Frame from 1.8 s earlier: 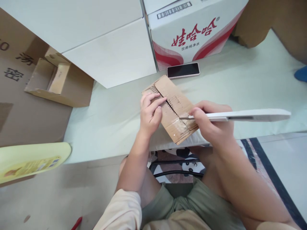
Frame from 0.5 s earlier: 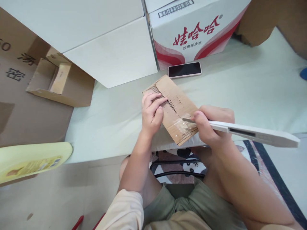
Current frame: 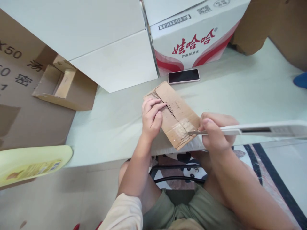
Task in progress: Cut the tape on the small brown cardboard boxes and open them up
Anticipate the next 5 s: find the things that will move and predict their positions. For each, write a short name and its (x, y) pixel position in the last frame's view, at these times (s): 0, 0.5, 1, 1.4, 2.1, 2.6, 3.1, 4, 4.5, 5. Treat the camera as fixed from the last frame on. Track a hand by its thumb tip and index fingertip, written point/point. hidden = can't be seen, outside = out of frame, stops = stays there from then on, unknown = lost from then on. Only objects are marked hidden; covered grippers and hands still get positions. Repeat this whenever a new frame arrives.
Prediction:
white utility knife: (242, 130) (243, 128) (241, 128) (240, 129) (238, 130) (234, 132) (234, 132) (235, 133) (230, 130) (229, 129)
left hand: (160, 112)/(165, 105) (160, 112)/(166, 105) (160, 112)/(166, 106) (160, 112)/(165, 106) (161, 112)/(165, 105) (160, 112)/(166, 106) (160, 112)/(166, 106) (160, 112)/(166, 106) (187, 138)/(175, 111) (180, 140)/(167, 108)
right hand: (201, 119)/(204, 135) (204, 118)/(203, 133) (202, 117)/(200, 131) (202, 117)/(199, 131) (201, 118)/(199, 132) (199, 118)/(197, 131) (199, 119)/(197, 132) (205, 118)/(197, 132) (219, 118)/(204, 117) (211, 113)/(198, 114)

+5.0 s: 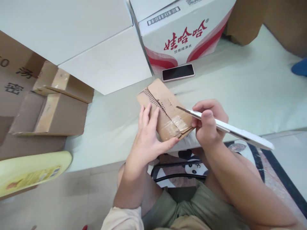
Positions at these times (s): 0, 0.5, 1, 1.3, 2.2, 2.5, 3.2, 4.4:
small brown cardboard box: (165, 110) (162, 103) (161, 98) (162, 96) (165, 96) stops
white utility knife: (223, 127) (219, 127) (207, 128) (206, 129) (196, 132) (202, 130) (202, 135) (203, 136)
left hand: (176, 139)/(161, 108) (161, 130)/(171, 124) (156, 124)/(151, 107) (154, 121)/(148, 103) (160, 123)/(151, 104) stops
right hand: (203, 111)/(192, 113) (200, 112)/(190, 113) (186, 119)/(179, 112) (183, 119)/(178, 114) (171, 116)/(168, 116) (173, 116)/(170, 118) (174, 120)/(171, 120) (173, 119)/(172, 121)

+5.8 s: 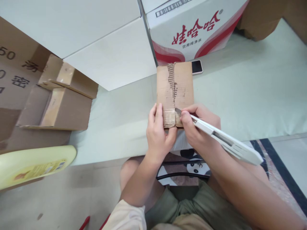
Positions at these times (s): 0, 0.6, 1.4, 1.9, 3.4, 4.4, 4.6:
white utility knife: (215, 134) (220, 131) (217, 129) (218, 129) (229, 122) (226, 123) (230, 124)
left hand: (172, 124)/(161, 103) (173, 125)/(163, 104) (171, 125)/(162, 105) (170, 123)/(161, 104) (168, 126)/(160, 105) (168, 123)/(160, 104) (168, 118)/(160, 101)
right hand: (182, 112)/(181, 116) (182, 112)/(181, 120) (179, 114)/(185, 124) (179, 114)/(184, 124) (181, 116)/(189, 128) (182, 116)/(187, 126) (185, 113)/(187, 123)

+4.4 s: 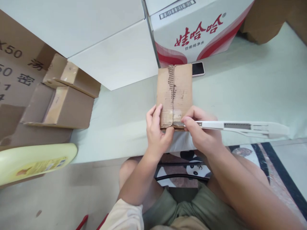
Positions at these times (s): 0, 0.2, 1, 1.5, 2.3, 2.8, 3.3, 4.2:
small brown cardboard box: (175, 96) (175, 96) (159, 95) (160, 97) (166, 97) (161, 99) (163, 99) (163, 119)
white utility knife: (226, 126) (231, 126) (215, 116) (201, 119) (204, 118) (204, 121) (207, 118) (229, 125)
left hand: (169, 124)/(161, 105) (169, 119)/(161, 102) (140, 111)/(141, 107) (149, 115)/(150, 113) (149, 114)/(138, 108) (141, 112)/(139, 106) (143, 117)/(145, 109) unknown
right hand: (183, 117)/(188, 128) (187, 114)/(188, 125) (193, 102)/(194, 100) (181, 110)/(190, 104) (182, 113)/(195, 106) (182, 115)/(196, 106) (184, 110)/(203, 104) (208, 103)/(215, 106)

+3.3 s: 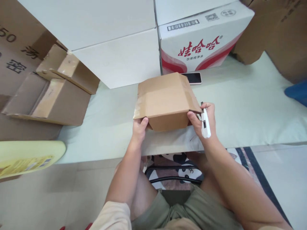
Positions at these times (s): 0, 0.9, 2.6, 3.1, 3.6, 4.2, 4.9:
small brown cardboard box: (166, 102) (165, 120) hidden hidden hidden hidden hidden
white utility knife: (205, 121) (224, 128) hidden hidden outside (77, 103) (98, 134)
small brown cardboard box: (50, 101) (50, 101) (50, 101) (50, 101) (50, 101) (50, 101) (92, 115)
right hand: (185, 112)/(201, 109) (207, 108)/(212, 111) unknown

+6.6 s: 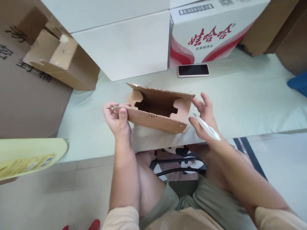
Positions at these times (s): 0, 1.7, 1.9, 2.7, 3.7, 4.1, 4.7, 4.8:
white utility knife: (207, 128) (213, 142) (220, 135) (222, 132) (235, 126) (236, 122) stops
small brown cardboard box: (156, 110) (176, 96) (182, 101) (178, 103) (178, 103) (183, 103) (179, 101) (179, 101)
left hand: (123, 108)/(118, 105) (151, 98)/(162, 107) unknown
right hand: (189, 118)/(198, 94) (194, 135)/(202, 131) (198, 126)/(206, 119) (205, 129)/(195, 118) (232, 116)/(200, 127) (243, 111)/(210, 124) (238, 111)/(208, 126) (236, 112)/(207, 126)

